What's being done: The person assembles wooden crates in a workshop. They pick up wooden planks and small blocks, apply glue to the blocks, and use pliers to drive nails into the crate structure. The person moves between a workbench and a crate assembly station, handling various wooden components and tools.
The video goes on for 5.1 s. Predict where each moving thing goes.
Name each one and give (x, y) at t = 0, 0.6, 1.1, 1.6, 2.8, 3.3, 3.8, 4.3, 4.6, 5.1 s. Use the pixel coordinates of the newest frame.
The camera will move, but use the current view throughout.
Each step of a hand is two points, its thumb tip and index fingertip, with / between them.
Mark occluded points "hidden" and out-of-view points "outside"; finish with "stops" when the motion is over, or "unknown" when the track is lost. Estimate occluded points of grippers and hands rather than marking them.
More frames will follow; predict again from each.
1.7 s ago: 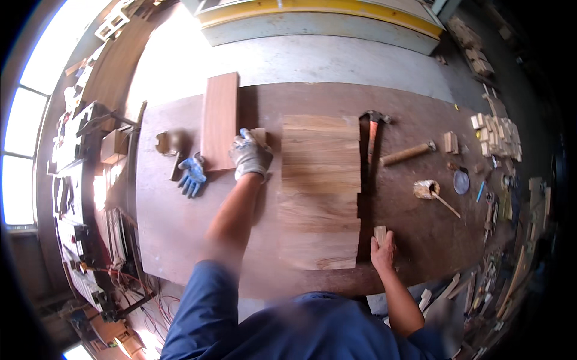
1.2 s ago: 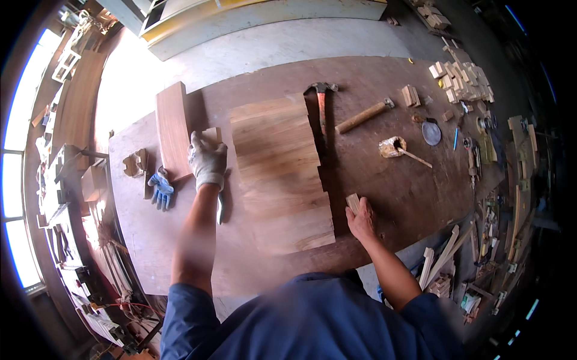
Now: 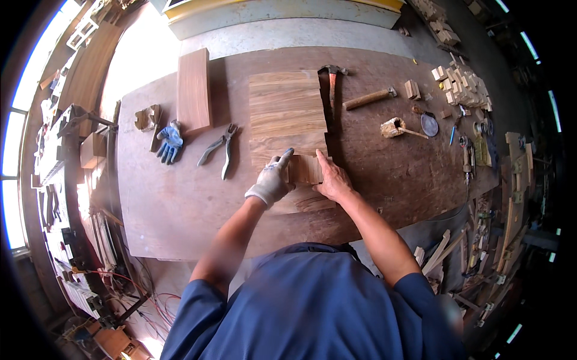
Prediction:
bunch of small wooden blocks: (304, 169) (303, 168) (305, 168) (301, 165) (358, 141) (366, 142) stops
left hand: (292, 187)/(290, 150) (293, 186)/(293, 149) (299, 183)/(301, 152) (294, 190)/(283, 162) (292, 218)/(298, 189) (292, 210)/(299, 190) (293, 204)/(300, 182) (294, 186)/(293, 156) (295, 156)/(281, 132) (289, 161)/(277, 136)
right hand: (315, 189)/(321, 151) (316, 186)/(316, 150) (317, 177)/(307, 151) (298, 180)/(320, 142) (347, 150)/(375, 130) (322, 207)/(339, 187) (322, 204)/(332, 190) (318, 181)/(328, 168) (392, 165)/(395, 170) (407, 104)/(421, 102)

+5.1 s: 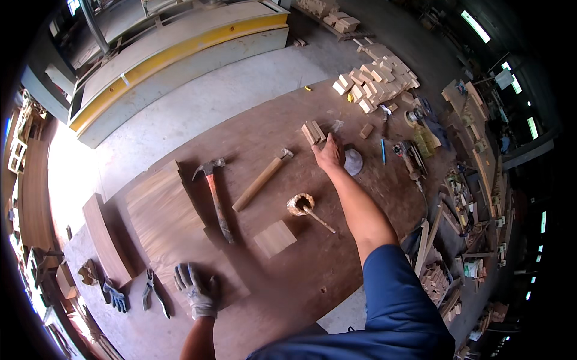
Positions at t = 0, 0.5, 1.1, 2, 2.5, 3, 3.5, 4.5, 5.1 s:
small stack of wooden blocks: (313, 132) (324, 142) (390, 331) (384, 332) (383, 326) (412, 308) (430, 280) (449, 243) (458, 219)
left hand: (213, 281)/(189, 265) (210, 281)/(186, 265) (205, 262)/(186, 249) (346, 325)/(341, 316) (380, 304)/(373, 299) (402, 265)/(398, 257) (410, 249)/(404, 242) (453, 191)/(451, 182) (434, 173)/(434, 156)
right hand: (314, 147)/(330, 134) (322, 147)/(329, 151) (392, 318)/(380, 313) (376, 327)/(372, 332) (375, 325)/(372, 329) (406, 306)/(401, 313) (422, 280)/(419, 289) (441, 244)/(439, 252) (451, 221)/(448, 228)

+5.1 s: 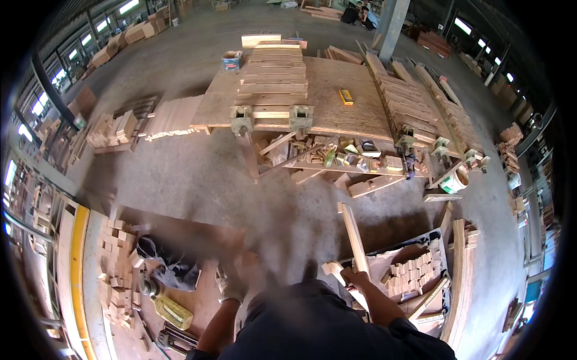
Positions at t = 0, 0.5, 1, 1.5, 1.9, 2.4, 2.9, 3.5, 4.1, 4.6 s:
small stack of wooden blocks: (347, 274) (342, 266) (338, 263) (337, 265) (337, 264) (336, 264) (335, 264) (334, 263) (330, 269) (334, 261)
right hand: (343, 273)/(347, 280) (341, 263)/(341, 270) (338, 262)/(339, 269) (337, 265)/(338, 270) (335, 265)/(336, 272) (335, 265)/(337, 270) (333, 265)/(336, 270) (331, 264)/(334, 270) (328, 268)/(331, 275) (330, 259)/(333, 267)

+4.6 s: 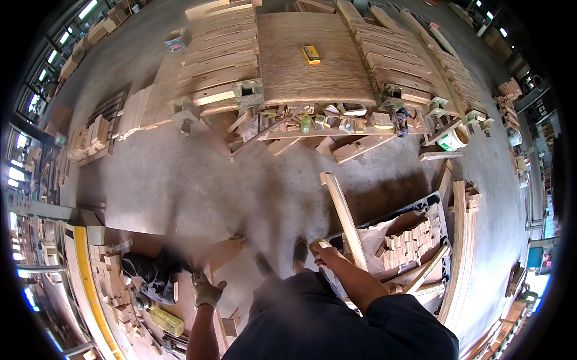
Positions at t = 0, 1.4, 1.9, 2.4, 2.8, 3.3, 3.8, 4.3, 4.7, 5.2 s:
left hand: (226, 285)/(198, 269) (233, 285)/(202, 271) (233, 286)/(205, 271) (229, 286)/(206, 268) (224, 287)/(208, 265) (275, 315)/(275, 302) (247, 297)/(250, 292) (321, 314)/(317, 312) (298, 324)/(296, 320) outside
right hand: (311, 246)/(316, 253) (249, 161)/(251, 167) (279, 268)/(287, 271) (311, 254)/(313, 255) (322, 309)/(324, 309) (313, 329)/(311, 330) outside outside outside outside

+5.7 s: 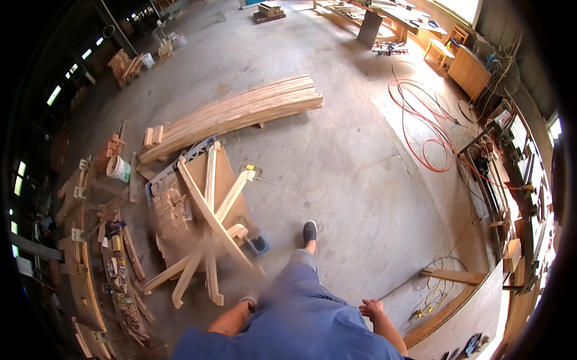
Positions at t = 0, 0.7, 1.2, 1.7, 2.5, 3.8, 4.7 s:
left hand: (262, 294)/(258, 294) (292, 190)/(290, 190) (312, 190)/(310, 193) (329, 149)/(327, 150) (345, 141)/(344, 145) (370, 134)/(366, 138) (392, 118)/(392, 120)
right hand: (363, 301)/(363, 303) (385, 239)/(385, 244) (407, 170)/(409, 173) (400, 120)/(403, 125) (382, 84)/(385, 87) (353, 74)/(354, 74) (348, 75)/(350, 76)

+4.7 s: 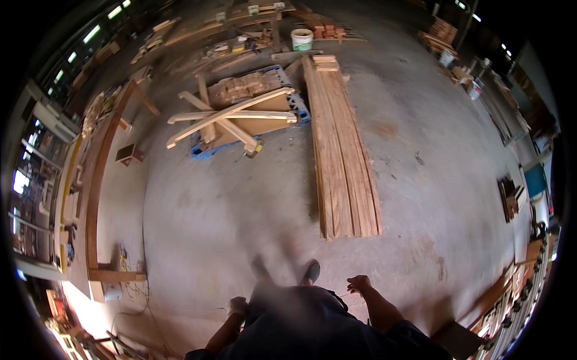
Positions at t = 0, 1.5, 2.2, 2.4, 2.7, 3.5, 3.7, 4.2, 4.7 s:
left hand: (244, 303)/(246, 303) (225, 312)/(224, 308) (199, 294)/(201, 293) (172, 287)/(171, 284) (150, 281)/(152, 280) (131, 254)/(134, 253) (123, 250)/(125, 248) (89, 217)/(91, 217) (90, 226)/(92, 226)
right hand: (345, 282)/(345, 286) (250, 222)/(254, 223) (214, 205)/(218, 205) (194, 205)/(199, 205) (166, 206)/(171, 205) (134, 181)/(137, 181) (126, 187)/(129, 187) (98, 185)/(99, 181) (101, 187)/(99, 182)

